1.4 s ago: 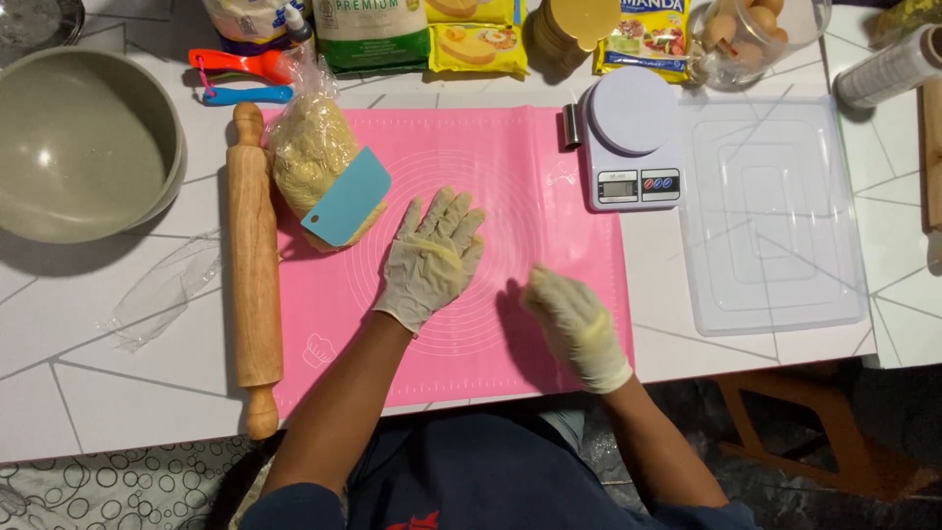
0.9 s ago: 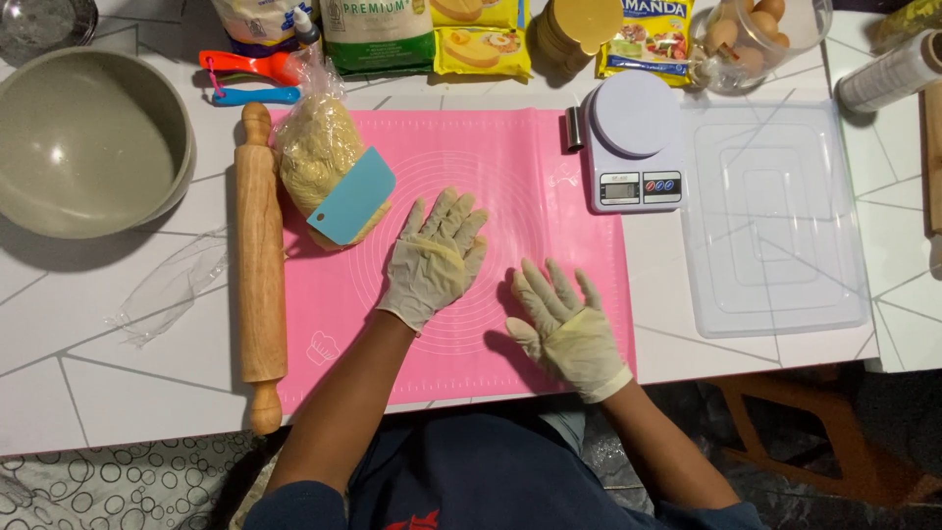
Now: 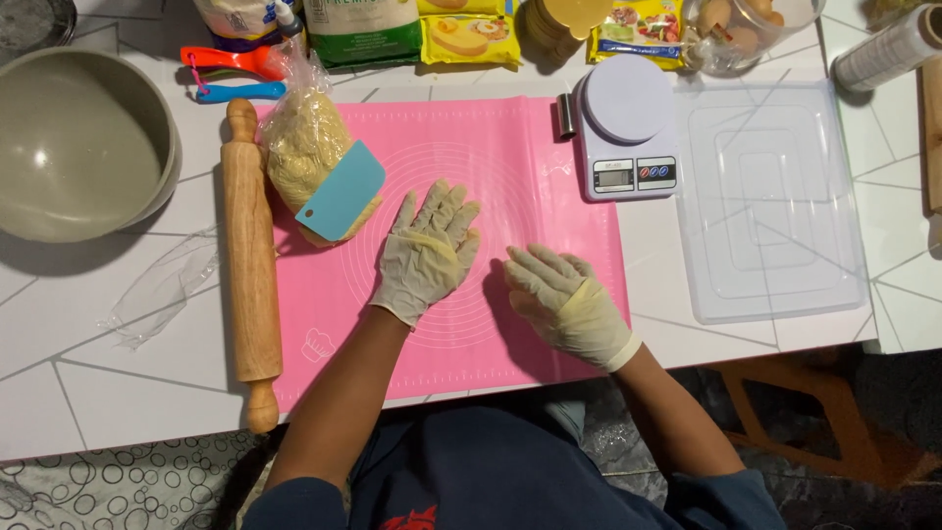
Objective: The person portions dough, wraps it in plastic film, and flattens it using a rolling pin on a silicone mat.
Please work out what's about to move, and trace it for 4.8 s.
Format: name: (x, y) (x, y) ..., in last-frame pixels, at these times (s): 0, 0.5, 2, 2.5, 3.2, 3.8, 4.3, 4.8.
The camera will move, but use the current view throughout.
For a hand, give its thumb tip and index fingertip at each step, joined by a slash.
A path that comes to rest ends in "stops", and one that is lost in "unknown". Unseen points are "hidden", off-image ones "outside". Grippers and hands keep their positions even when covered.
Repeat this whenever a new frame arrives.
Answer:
small dough ball: hidden hidden (604, 286) (528, 251) hidden hidden hidden hidden
right hand: (511, 300)/(501, 264) (539, 314)/(523, 293) (584, 297)/(590, 255) (528, 275)/(531, 242) (509, 284)/(510, 234) (534, 269)/(498, 246) (535, 259)/(543, 236) (511, 266)/(509, 261)

